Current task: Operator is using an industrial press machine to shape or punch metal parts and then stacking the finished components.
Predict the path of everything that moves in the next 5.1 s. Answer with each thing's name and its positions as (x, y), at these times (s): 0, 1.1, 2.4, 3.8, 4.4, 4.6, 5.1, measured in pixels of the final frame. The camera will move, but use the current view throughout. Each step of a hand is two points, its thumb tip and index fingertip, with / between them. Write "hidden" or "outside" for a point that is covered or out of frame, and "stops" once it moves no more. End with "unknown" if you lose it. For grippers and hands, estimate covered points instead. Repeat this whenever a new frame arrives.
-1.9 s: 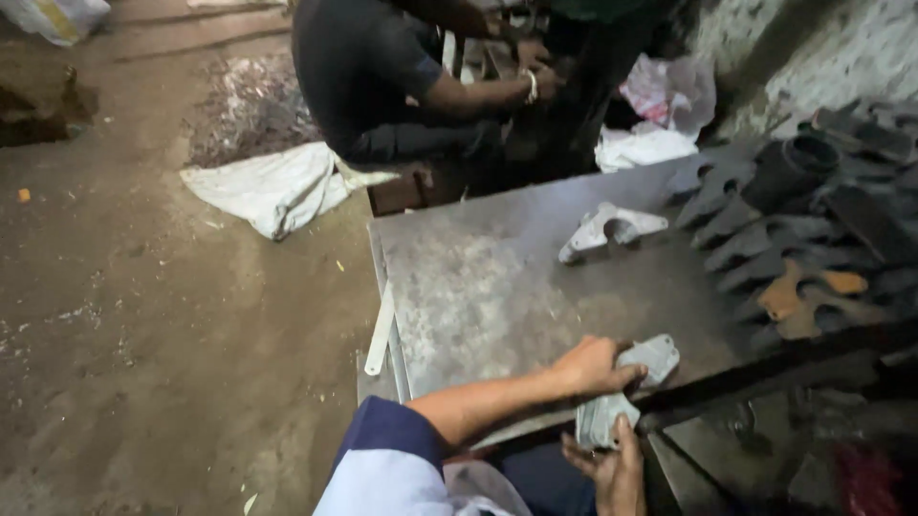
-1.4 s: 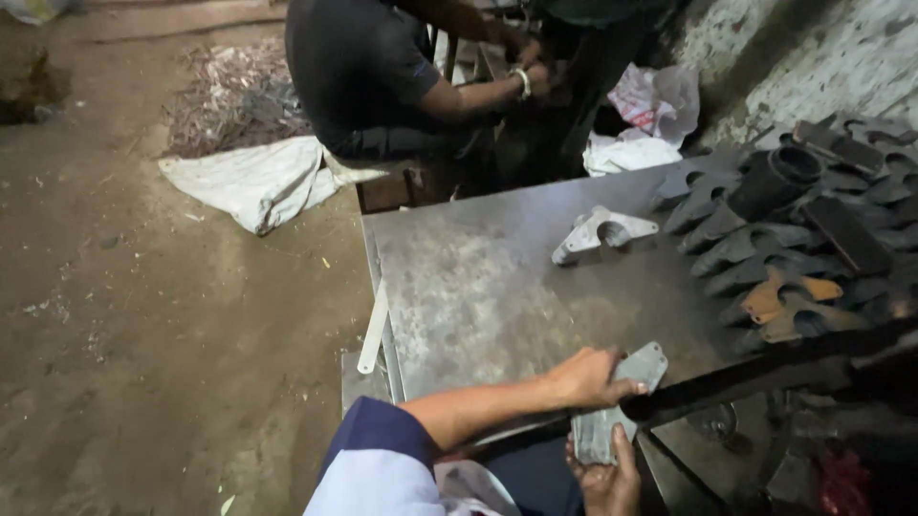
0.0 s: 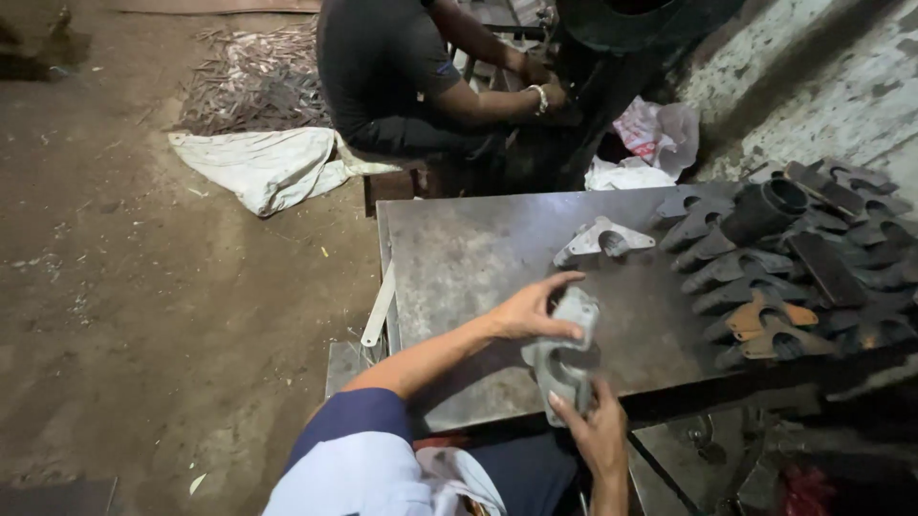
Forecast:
stack of grey metal plates: (565, 355) (525, 356) (533, 357) (543, 371) (603, 474) (640, 486) (666, 498)
left hand: (578, 338)/(583, 278) (481, 321)/(529, 299) (512, 312)/(542, 306) (520, 307)/(544, 312) (640, 418)/(628, 422) (695, 447)/(679, 445) (770, 506)/(703, 491)
right hand: (553, 394)/(571, 375) (508, 391)/(570, 357) (519, 394)/(572, 361) (528, 407)/(577, 386) (573, 506)/(621, 507) (604, 509)/(633, 508) (638, 514)/(629, 511)

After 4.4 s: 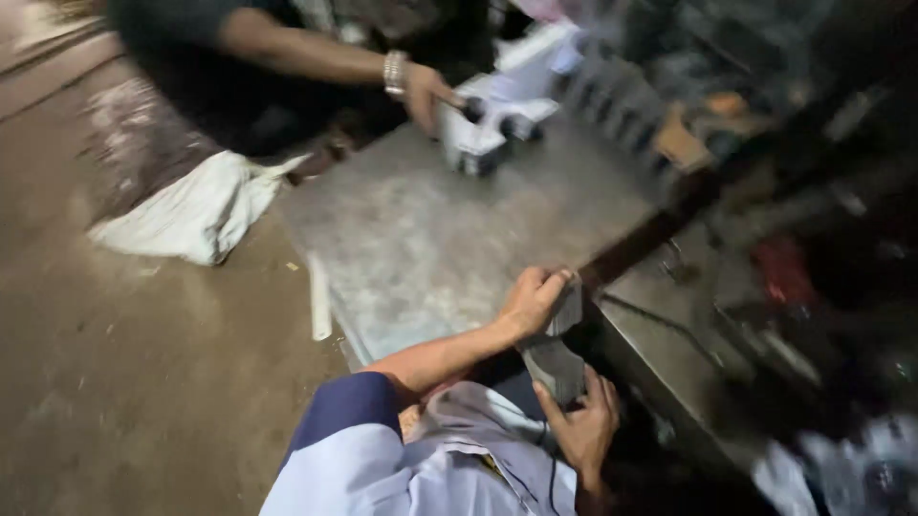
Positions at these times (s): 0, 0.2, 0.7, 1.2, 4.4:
stack of grey metal plates: (556, 344) (596, 336) (635, 331) (626, 308) (668, 275)
left hand: (567, 278)/(566, 285) (627, 278)/(620, 281) (724, 293)/(669, 308) (630, 300)/(611, 265) (668, 262)/(661, 262)
right hand: (540, 385)/(584, 363) (568, 373)/(597, 359) (612, 358)/(610, 359) (619, 325)/(613, 328) (618, 402)/(591, 400)

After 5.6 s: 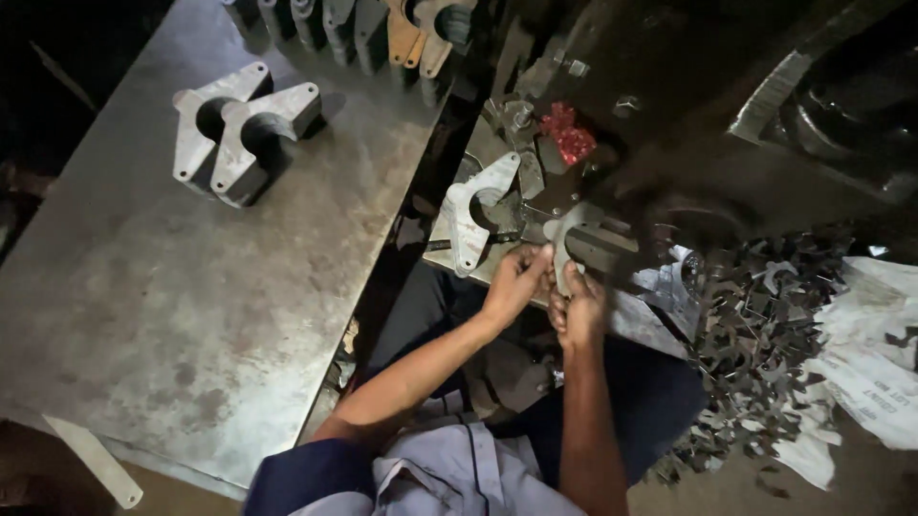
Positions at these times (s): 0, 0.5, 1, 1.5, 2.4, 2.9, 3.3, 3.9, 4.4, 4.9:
grey notched metal plate: (565, 241) (556, 231) (553, 232) (561, 253) (598, 230) (620, 241) hidden hidden hidden hidden
grey notched metal plate: hidden hidden hidden hidden hidden (468, 218) (552, 234) (548, 222) (574, 242) (601, 232)
left hand: (551, 254)/(549, 270) (531, 296)/(533, 288) (522, 286)/(523, 267) (541, 237)/(549, 227) (467, 185)/(436, 168) (474, 199)/(455, 194) (548, 224)/(539, 240) (518, 270)/(511, 257) (556, 223)/(561, 215) (575, 272)/(589, 264)
right hand: (571, 263)/(556, 278) (565, 250)/(549, 266) (573, 246)/(548, 255) (613, 273)/(590, 254) (607, 251)/(615, 236) (627, 261)/(634, 256) (606, 276)/(585, 272) (577, 251)/(559, 255) (622, 274)/(607, 264) (625, 262)/(620, 249)

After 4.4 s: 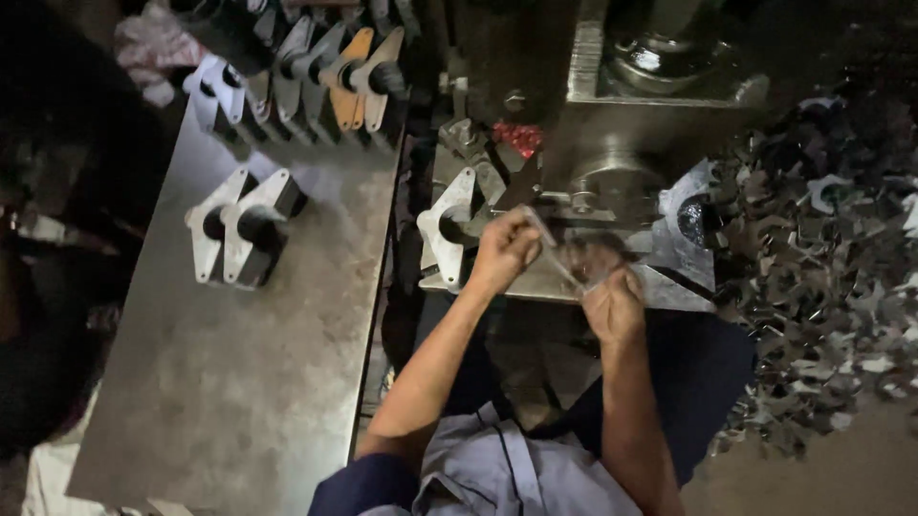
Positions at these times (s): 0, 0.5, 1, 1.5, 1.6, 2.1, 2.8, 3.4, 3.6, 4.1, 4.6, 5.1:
grey notched metal plate: (555, 248) (579, 232) (578, 226) (751, 223) hidden hidden hidden hidden hidden hidden hidden hidden
grey notched metal plate: hidden hidden hidden (482, 249) (517, 263) (552, 234) (570, 252) (564, 238) (576, 237) (611, 230) hidden hidden
grey notched metal plate: hidden hidden hidden hidden hidden hidden hidden hidden hidden hidden (543, 267) (549, 247)
left hand: (537, 233)/(539, 225) (566, 277)/(577, 265) (443, 218)/(405, 210) (473, 245)/(463, 252) (503, 254)/(497, 266) (542, 224)/(529, 245) (548, 248)/(546, 232) (545, 281)/(556, 276) (550, 284)/(558, 277) (454, 215)/(428, 221) (528, 253)/(524, 263) (531, 248)/(517, 259)
right hand: (607, 268)/(591, 262) (612, 254)/(602, 243) (606, 244)/(641, 219) (715, 255)/(708, 244) (703, 252)/(681, 242) (567, 266)/(560, 272) (614, 253)/(592, 239) (588, 259)/(581, 252) (599, 260)/(592, 250) (641, 243)/(651, 231) (625, 271)/(591, 273) (568, 260)/(558, 266)

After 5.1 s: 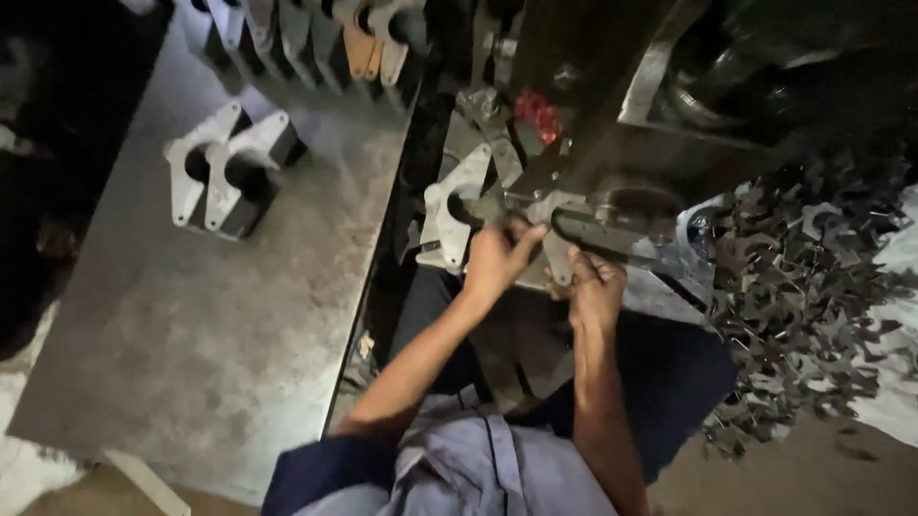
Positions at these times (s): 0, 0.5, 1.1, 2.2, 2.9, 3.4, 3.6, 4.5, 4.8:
grey notched metal plate: (554, 232) (571, 231) (598, 234) (608, 228) hidden hidden hidden hidden hidden
grey notched metal plate: hidden hidden hidden (459, 211) (534, 241) (540, 237) (552, 237) (554, 230) (575, 237)
left hand: (536, 231)/(520, 240) (545, 242)/(552, 214) (572, 256)/(587, 246) (441, 200)/(430, 209) (529, 220)/(521, 245) (517, 303)/(508, 289) (541, 269)/(538, 234) (520, 268)/(532, 261) (482, 233)/(462, 205)
right hand: (570, 248)/(559, 253) (605, 248)/(588, 238) (601, 273)/(587, 265) (635, 244)/(644, 238) (546, 272)/(536, 277) (579, 261)/(556, 269) (607, 262)/(578, 268) (587, 263)/(571, 252) (595, 263)/(622, 244)

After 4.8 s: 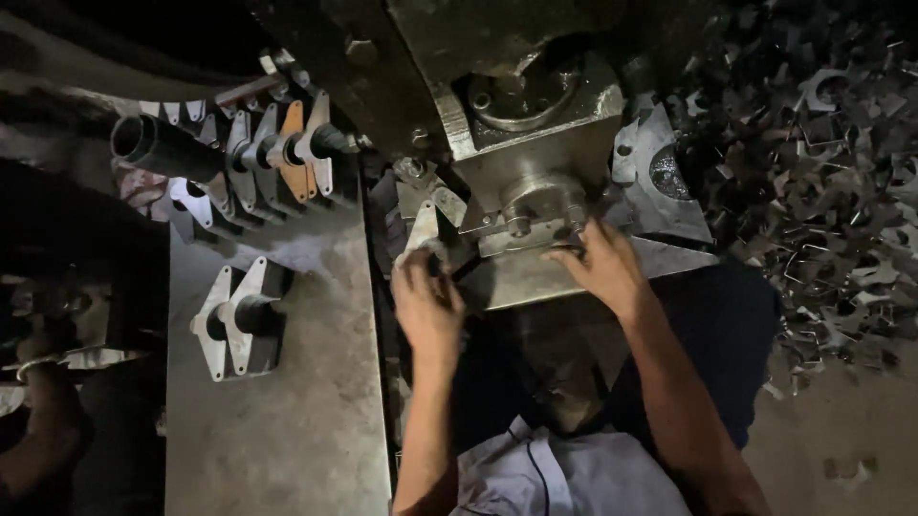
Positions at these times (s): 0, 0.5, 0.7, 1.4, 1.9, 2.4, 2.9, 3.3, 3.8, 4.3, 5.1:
grey notched metal plate: (528, 236) (612, 256) hidden hidden hidden hidden hidden hidden hidden hidden hidden
grey notched metal plate: hidden (432, 257) (441, 278) (513, 246) (503, 240) (513, 251) (531, 236) (531, 236) (702, 160) hidden hidden
grey notched metal plate: hidden hidden hidden hidden hidden hidden hidden hidden (457, 274) (502, 257) (505, 253)
left hand: (444, 267)/(415, 250) (419, 256)/(404, 267) (430, 264)/(414, 262) (505, 275)/(504, 283) (502, 284)/(478, 260) (516, 254)/(523, 247) (518, 281)/(519, 271) (408, 272)/(377, 282) (431, 275)/(434, 277) (484, 238)/(490, 261) (500, 303)/(483, 289)
right hand: (555, 252)/(570, 225) (640, 234)/(631, 227) (708, 223)/(676, 233) (532, 256)/(527, 278) (556, 241)/(524, 272) (579, 267)/(557, 266) (571, 249)/(552, 241) (551, 251)/(570, 214) (668, 204)/(661, 196) (524, 279)/(518, 289) (548, 258)/(515, 286)

